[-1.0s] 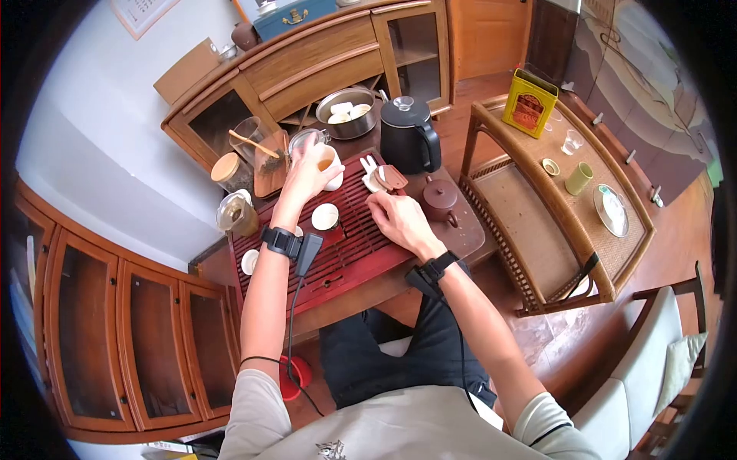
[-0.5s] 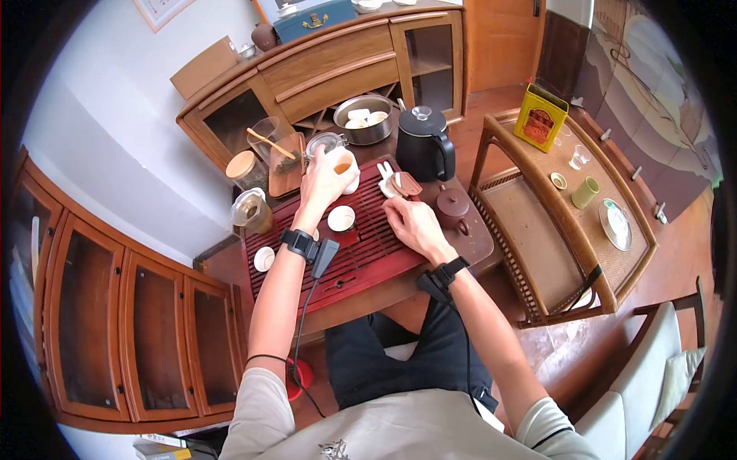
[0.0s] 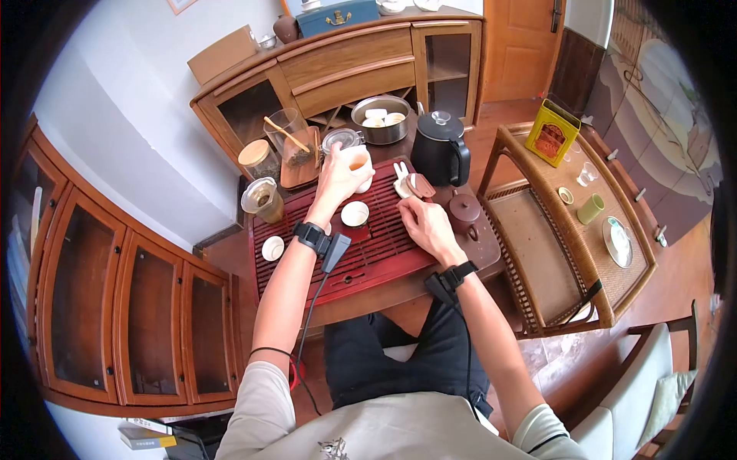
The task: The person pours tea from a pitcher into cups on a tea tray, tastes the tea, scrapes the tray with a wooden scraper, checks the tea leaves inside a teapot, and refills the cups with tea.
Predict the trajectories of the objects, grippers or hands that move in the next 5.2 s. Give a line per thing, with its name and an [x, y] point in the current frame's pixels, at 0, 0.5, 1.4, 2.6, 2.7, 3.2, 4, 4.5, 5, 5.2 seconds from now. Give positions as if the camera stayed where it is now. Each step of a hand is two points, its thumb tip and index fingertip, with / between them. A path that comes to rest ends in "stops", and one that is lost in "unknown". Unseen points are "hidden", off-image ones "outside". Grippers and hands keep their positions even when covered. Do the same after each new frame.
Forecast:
white ceramic tea pitcher: [358, 168] [269, 145] [246, 260] [241, 260] [239, 258] [235, 258] [264, 226] [295, 236] [286, 237] [283, 238]
left hand: [371, 171]/[347, 149] [282, 151]/[239, 125] [256, 270]/[231, 223] [250, 266]/[232, 218] [248, 264]/[229, 214] [243, 263]/[227, 214] [271, 239]/[249, 182] [303, 245]/[292, 186] [293, 244]/[284, 188] [291, 242]/[280, 187]

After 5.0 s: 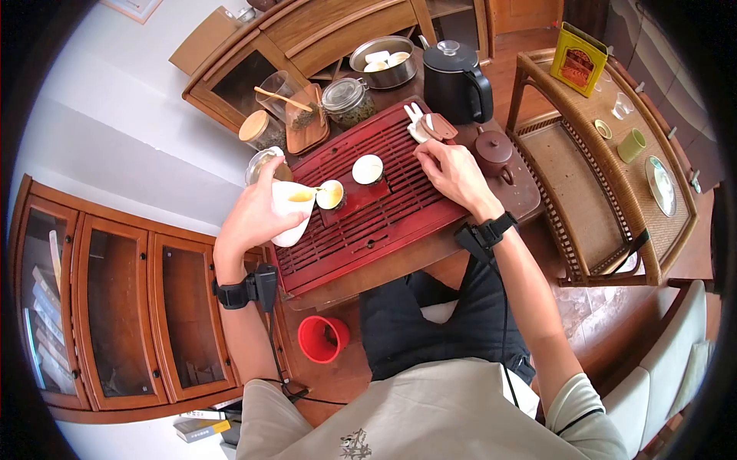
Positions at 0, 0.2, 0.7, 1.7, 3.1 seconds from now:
white ceramic tea pitcher: [291, 210] [288, 212] [283, 197] [331, 183] [322, 189]
left hand: [300, 216]/[280, 158] [298, 215]/[275, 157] [295, 208]/[269, 151] [344, 187]/[326, 128] [333, 199]/[310, 146]

